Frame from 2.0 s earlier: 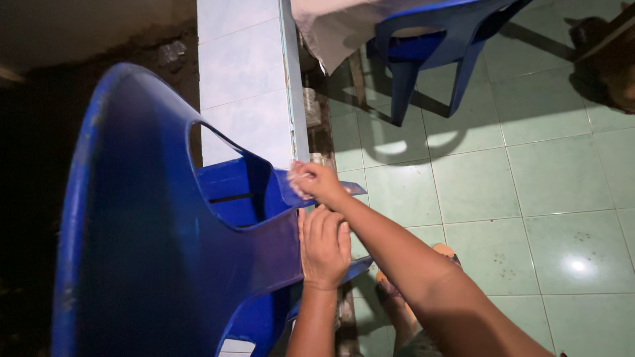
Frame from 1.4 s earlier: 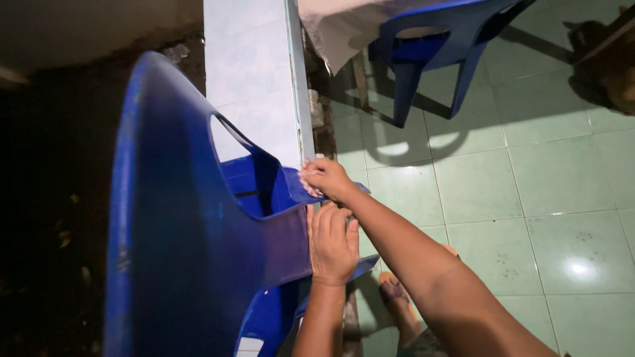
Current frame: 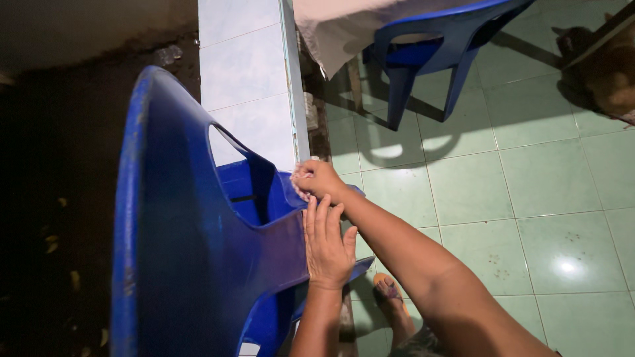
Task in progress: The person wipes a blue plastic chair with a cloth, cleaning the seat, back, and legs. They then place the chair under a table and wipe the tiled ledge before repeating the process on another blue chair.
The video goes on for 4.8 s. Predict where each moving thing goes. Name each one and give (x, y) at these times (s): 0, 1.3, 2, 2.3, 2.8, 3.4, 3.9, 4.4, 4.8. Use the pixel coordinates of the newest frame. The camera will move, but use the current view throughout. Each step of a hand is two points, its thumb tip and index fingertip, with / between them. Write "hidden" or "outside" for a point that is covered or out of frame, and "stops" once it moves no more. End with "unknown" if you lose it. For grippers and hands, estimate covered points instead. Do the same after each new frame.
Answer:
red and white checkered cloth: (301, 180) (298, 194) (299, 196) (301, 187) (328, 185) (328, 193) (333, 180) (327, 192) (310, 187)
left hand: (355, 225)/(339, 206) (355, 221)/(331, 195) (364, 222)/(336, 198) (368, 214)/(340, 187) (369, 218)/(354, 202) (354, 231)/(353, 209) (353, 231)/(354, 215) (354, 230)/(356, 226) (355, 232)/(358, 227)
right hand: (293, 180)/(301, 181) (318, 212)/(309, 199) (316, 216)/(307, 200) (317, 208)/(314, 193) (337, 200)/(330, 193) (340, 205)/(329, 196) (345, 192)/(335, 182) (349, 198)/(330, 195) (318, 195)/(314, 188)

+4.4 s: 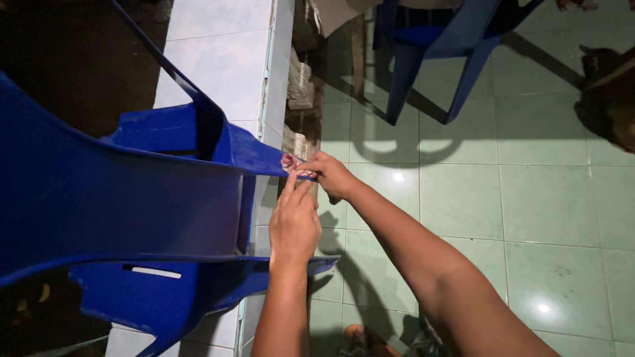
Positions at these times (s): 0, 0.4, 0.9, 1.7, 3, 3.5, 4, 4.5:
red and white checkered cloth: (296, 166) (275, 154) (309, 164) (319, 172) (330, 177) (327, 182) (330, 176) (315, 181)
left hand: (310, 206)/(312, 202) (310, 208)/(314, 203) (312, 207)/(315, 208) (316, 215)/(315, 208) (323, 204)/(323, 194) (320, 202)/(321, 193) stops
right hand: (318, 177)/(298, 169) (283, 165)/(280, 157) (309, 173)/(309, 167) (320, 174)/(321, 174) (328, 183)/(330, 179) (337, 190)/(322, 187) (334, 176)/(333, 175) (329, 194)/(315, 185)

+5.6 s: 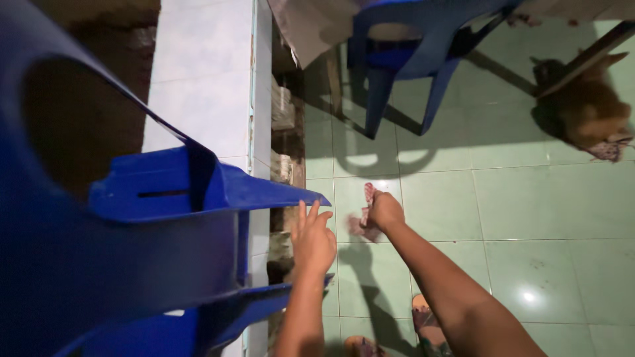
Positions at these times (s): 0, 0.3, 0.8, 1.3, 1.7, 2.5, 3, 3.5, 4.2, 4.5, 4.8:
red and white checkered cloth: (366, 216) (339, 231) (323, 248) (253, 187) (279, 203) (259, 199) (260, 193) (270, 194) (282, 200) (254, 199) (296, 199)
left hand: (325, 231)/(329, 215) (322, 222)/(312, 213) (334, 243)/(310, 207) (276, 251)/(254, 219) (274, 258)/(264, 233) (292, 255)/(288, 241) (296, 256)/(288, 239) (300, 259)/(288, 237) (291, 262)/(291, 242) (293, 264)/(297, 246) (293, 270)/(300, 255)
right hand: (369, 217)/(376, 205) (346, 216)/(337, 219) (329, 226)/(312, 233) (263, 204)/(263, 189) (280, 213)/(280, 207) (258, 208)/(253, 206) (259, 195)/(256, 191) (267, 195)/(263, 192) (283, 203)/(282, 203) (267, 210)/(264, 208) (288, 206)/(290, 197)

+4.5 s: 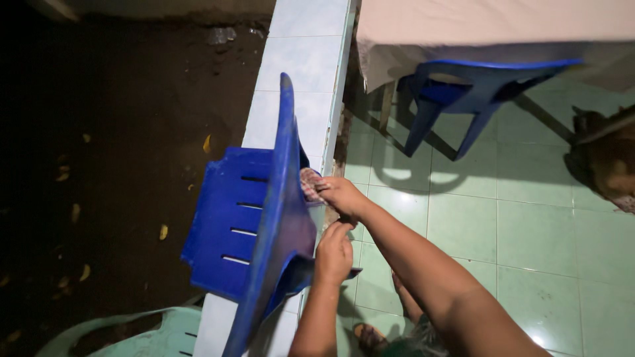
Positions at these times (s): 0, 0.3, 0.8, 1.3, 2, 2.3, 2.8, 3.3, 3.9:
red and white checkered cloth: (313, 185) (344, 191) (344, 193) (331, 174) (353, 163) (338, 127) (342, 38) (331, 83) (344, 30)
left hand: (344, 238)/(349, 225) (348, 241)/(355, 230) (351, 261)/(359, 242) (285, 239)/(266, 195) (316, 182)/(318, 160) (316, 164)/(320, 167) (311, 163)/(317, 150) (312, 166)/(317, 162) (299, 180)/(306, 159)
right hand: (322, 196)/(318, 194) (337, 195)/(339, 189) (341, 194)/(335, 188) (323, 187)/(330, 164) (355, 157)/(355, 130) (338, 144)/(338, 128) (332, 39)/(333, 35) (314, 85)/(309, 78) outside/(330, 12)

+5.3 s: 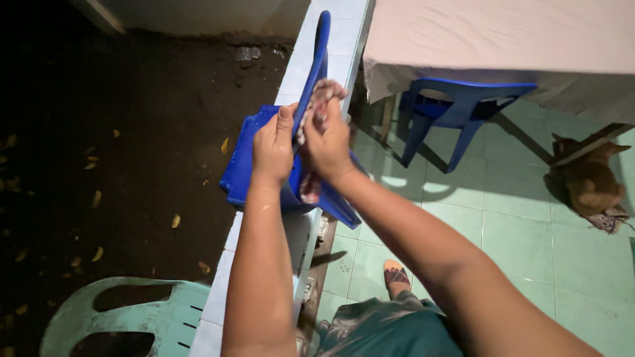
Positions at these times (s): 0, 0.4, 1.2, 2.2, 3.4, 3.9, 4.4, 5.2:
red and white checkered cloth: (319, 111) (327, 147) (327, 120) (325, 120) (315, 150) (316, 150) (304, 180) (308, 175)
left hand: (285, 107)/(300, 105) (311, 126)/(303, 111) (298, 145)/(310, 117) (292, 149)/(306, 119) (293, 132)/(301, 119) (288, 119)/(298, 128) (287, 124)/(297, 114) (289, 127)/(307, 117)
right hand: (308, 117)/(317, 98) (320, 150)/(318, 139) (323, 95)/(322, 91) (324, 87)/(325, 84) (312, 130)/(313, 117) (315, 127)/(316, 118) (301, 157)/(300, 146) (309, 150)/(305, 145)

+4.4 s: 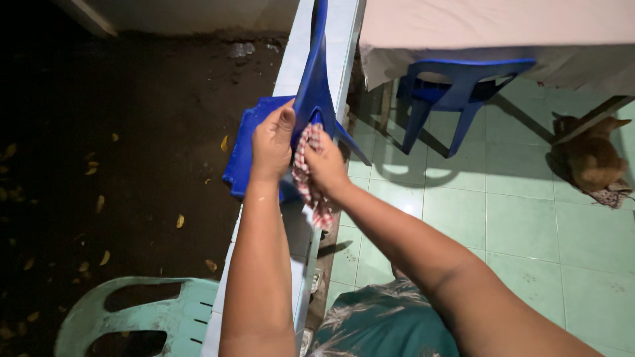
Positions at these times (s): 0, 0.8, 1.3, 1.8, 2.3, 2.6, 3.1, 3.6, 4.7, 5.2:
red and white checkered cloth: (309, 169) (312, 163) (319, 151) (311, 159) (312, 168) (307, 167) (320, 169) (321, 188) (342, 178) (345, 174)
left hand: (290, 110)/(298, 101) (291, 114)/(307, 104) (303, 103)/(312, 98) (293, 102)/(309, 94) (280, 106)/(308, 103) (283, 110)/(315, 108) (281, 132)/(320, 130) (285, 137)/(317, 141) (284, 143)/(313, 143) (284, 146)/(315, 142)
right hand: (304, 145)/(302, 134) (311, 138)/(307, 133) (310, 148)/(309, 143) (306, 162)/(305, 154) (308, 178)/(308, 164) (303, 161)/(307, 148) (312, 171)/(318, 165) (315, 171)/(318, 168) (338, 180)/(337, 174) (337, 170)/(335, 168)

